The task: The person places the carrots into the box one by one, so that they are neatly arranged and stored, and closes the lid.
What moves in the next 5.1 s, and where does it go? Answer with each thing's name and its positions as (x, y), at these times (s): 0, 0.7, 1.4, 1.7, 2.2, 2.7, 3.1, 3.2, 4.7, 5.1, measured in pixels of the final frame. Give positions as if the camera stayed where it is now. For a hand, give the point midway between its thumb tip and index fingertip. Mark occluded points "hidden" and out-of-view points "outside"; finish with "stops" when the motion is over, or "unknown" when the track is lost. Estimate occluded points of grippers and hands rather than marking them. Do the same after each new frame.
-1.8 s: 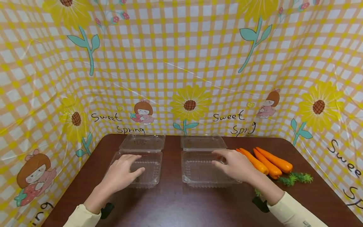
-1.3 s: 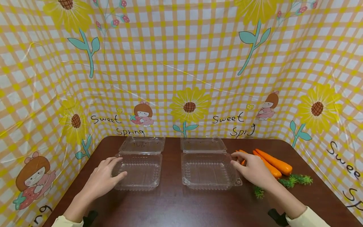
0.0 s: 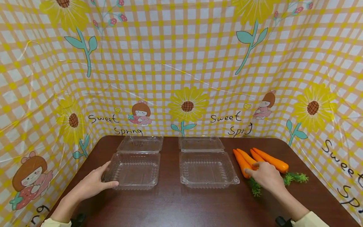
orange carrot: (243, 165) (242, 166) (239, 166) (237, 162) (235, 151) (220, 144) (204, 141) (198, 141) (143, 151) (135, 156)
right hand: (256, 167) (256, 175) (255, 174) (255, 171) (251, 161) (238, 150) (223, 146) (218, 146) (166, 151) (160, 156)

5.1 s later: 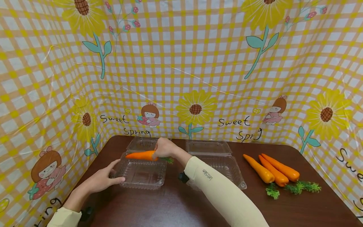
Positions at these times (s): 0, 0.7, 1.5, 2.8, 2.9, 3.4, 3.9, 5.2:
orange carrot: (143, 156) (143, 163) stops
right hand: (167, 157) (165, 163) (167, 159) (208, 151) (213, 151) (235, 154) (256, 160) (273, 175)

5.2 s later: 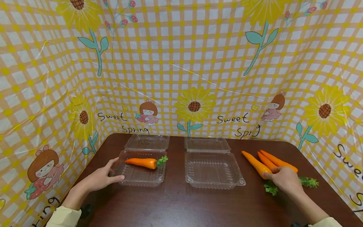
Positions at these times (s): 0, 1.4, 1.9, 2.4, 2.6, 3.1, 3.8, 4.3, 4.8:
yellow-orange carrot: (259, 166) (255, 163) (250, 154) (237, 146) (230, 145) (212, 143) (180, 145) (157, 151) (142, 163)
right hand: (272, 172) (274, 172) (269, 159) (255, 150) (248, 149) (230, 146) (200, 146) (179, 152) (164, 161)

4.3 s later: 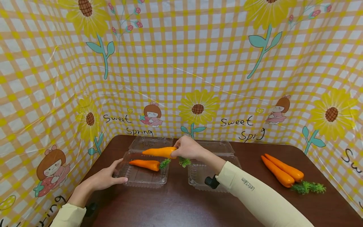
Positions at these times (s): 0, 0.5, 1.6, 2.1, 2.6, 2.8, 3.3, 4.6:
yellow-orange carrot: (161, 152) (145, 164) (142, 171) stops
left hand: (136, 167) (136, 167) (137, 166) (140, 151) (141, 145) (141, 146) (142, 147) (138, 134)
right hand: (182, 154) (167, 163) (166, 171) (174, 150) (177, 144) (178, 144) (179, 147) (181, 141)

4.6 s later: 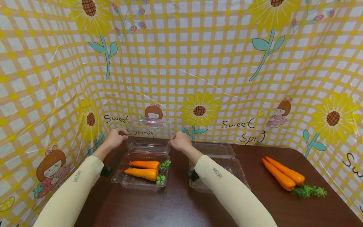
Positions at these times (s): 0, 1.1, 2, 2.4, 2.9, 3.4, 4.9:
clear plastic clamshell box: (145, 161) (143, 163) (143, 167) stops
left hand: (139, 135) (128, 142) (126, 167) (127, 172) (126, 174) (128, 178) (129, 178)
right hand: (182, 143) (175, 148) (176, 170) (174, 173) (177, 173) (176, 185) (174, 184)

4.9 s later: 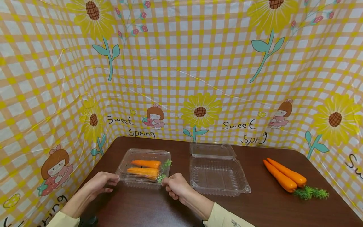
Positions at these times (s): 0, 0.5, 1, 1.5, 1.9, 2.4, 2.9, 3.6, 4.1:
left hand: (131, 177) (131, 177) (130, 174) (130, 164) (147, 161) (182, 167) (203, 172) stops
right hand: (175, 184) (175, 183) (170, 183) (179, 183) (197, 170) (221, 160) (243, 156) (265, 157) (279, 162)

